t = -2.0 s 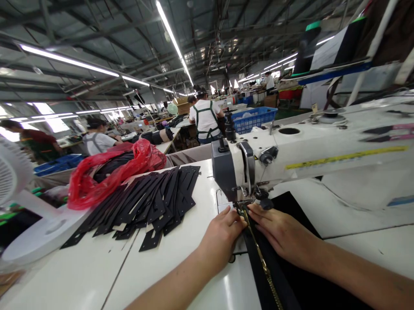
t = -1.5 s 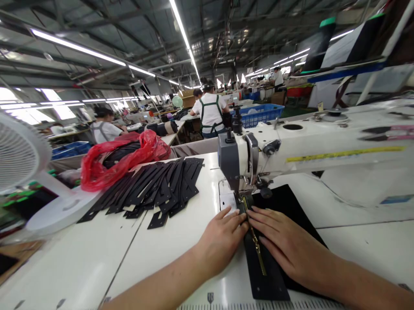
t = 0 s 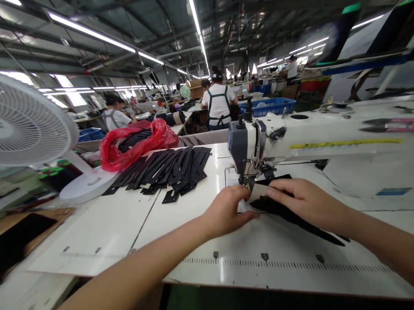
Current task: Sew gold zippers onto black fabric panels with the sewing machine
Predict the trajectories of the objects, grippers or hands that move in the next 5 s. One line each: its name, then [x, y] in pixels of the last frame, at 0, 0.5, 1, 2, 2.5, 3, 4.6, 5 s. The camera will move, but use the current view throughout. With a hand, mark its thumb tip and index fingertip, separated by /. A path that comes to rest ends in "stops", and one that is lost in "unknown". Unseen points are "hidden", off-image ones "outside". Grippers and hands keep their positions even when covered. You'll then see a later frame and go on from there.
black fabric panel with gold zipper: [281, 205] [281, 205] [275, 203] [282, 217] [279, 212] [281, 212] [279, 201] [277, 195]
left hand: [255, 215]/[252, 206] [248, 198]/[247, 200] [250, 218]/[252, 222] [253, 233]/[257, 214] [252, 227]/[257, 208] [255, 228]/[255, 208] [250, 213]/[254, 203] [247, 206]/[252, 201]
right hand: [267, 193]/[273, 207] [277, 195]/[267, 197] unknown

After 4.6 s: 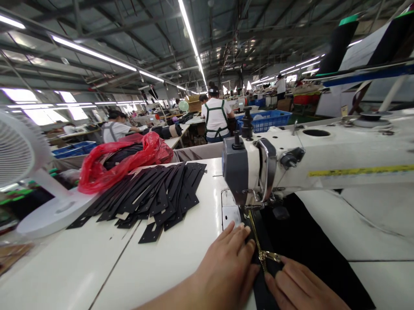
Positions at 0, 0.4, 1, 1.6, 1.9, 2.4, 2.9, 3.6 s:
black fabric panel with gold zipper: [294, 245] [290, 236] [285, 227] [283, 224] [282, 224] [279, 225] [281, 224] [276, 216]
left hand: [256, 265]/[260, 245] [251, 252]/[257, 243] [247, 240]/[256, 234] [248, 236]/[255, 232] [250, 240]/[261, 232] [248, 237]/[259, 232] [252, 251]/[255, 249] [246, 232]/[252, 230]

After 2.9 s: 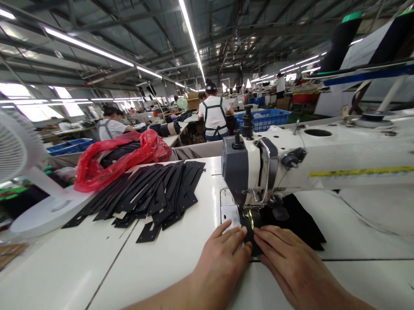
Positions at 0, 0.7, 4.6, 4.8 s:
black fabric panel with gold zipper: [279, 224] [274, 216] [298, 255] [296, 259]
left hand: [250, 251]/[254, 248] [244, 232]/[251, 229] [244, 241]/[245, 228] [245, 238]/[246, 227]
right hand: [265, 247]/[250, 238] [266, 229]/[248, 223] [293, 214]/[295, 219] [269, 236]/[262, 222]

